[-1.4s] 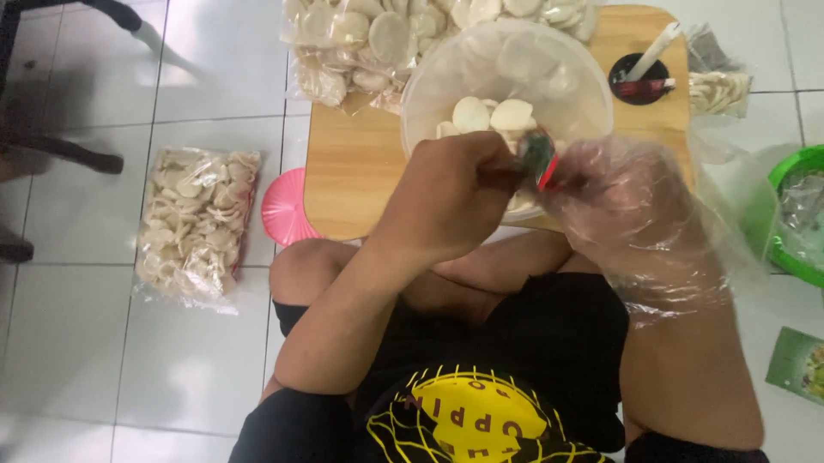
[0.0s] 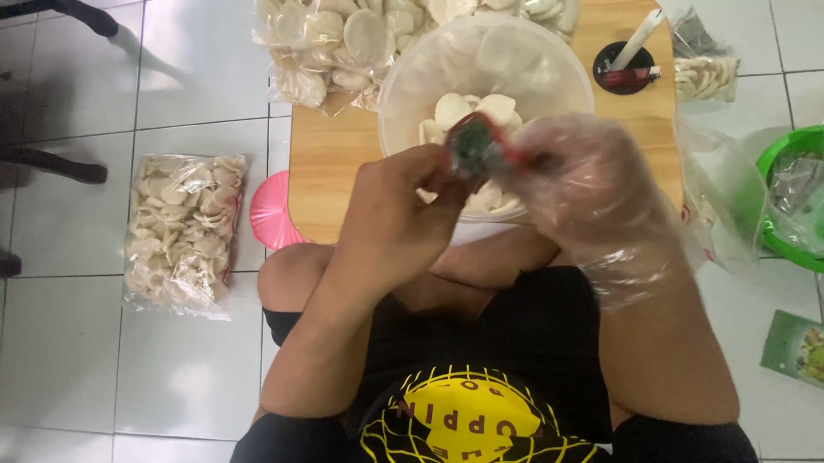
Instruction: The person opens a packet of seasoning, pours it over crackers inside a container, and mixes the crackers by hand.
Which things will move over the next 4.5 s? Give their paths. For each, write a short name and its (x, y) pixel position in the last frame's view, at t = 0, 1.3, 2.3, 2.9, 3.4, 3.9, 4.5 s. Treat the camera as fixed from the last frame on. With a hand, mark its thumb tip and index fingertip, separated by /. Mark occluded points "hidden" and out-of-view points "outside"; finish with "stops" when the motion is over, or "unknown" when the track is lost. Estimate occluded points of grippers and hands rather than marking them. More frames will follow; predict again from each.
red and green seasoning packet: (476, 145) (472, 109) (461, 77) (665, 138) (609, 175) hidden hidden
clear round plastic container of crackers: (485, 113) (485, 113) (485, 113) (485, 113) (485, 113) (477, 134) (448, 164)
left hand: (467, 177)/(444, 199) (474, 121)/(457, 136) (447, 123)/(435, 133) (381, 203)/(388, 191) (392, 188)/(384, 206) (397, 163)/(378, 165) (369, 195)/(342, 206)
right hand: (481, 173)/(491, 171) (492, 124)/(490, 136) (494, 101)/(503, 102) (657, 177)/(687, 163) (559, 251)/(573, 229) (465, 253)/(481, 215) (420, 222)/(401, 162)

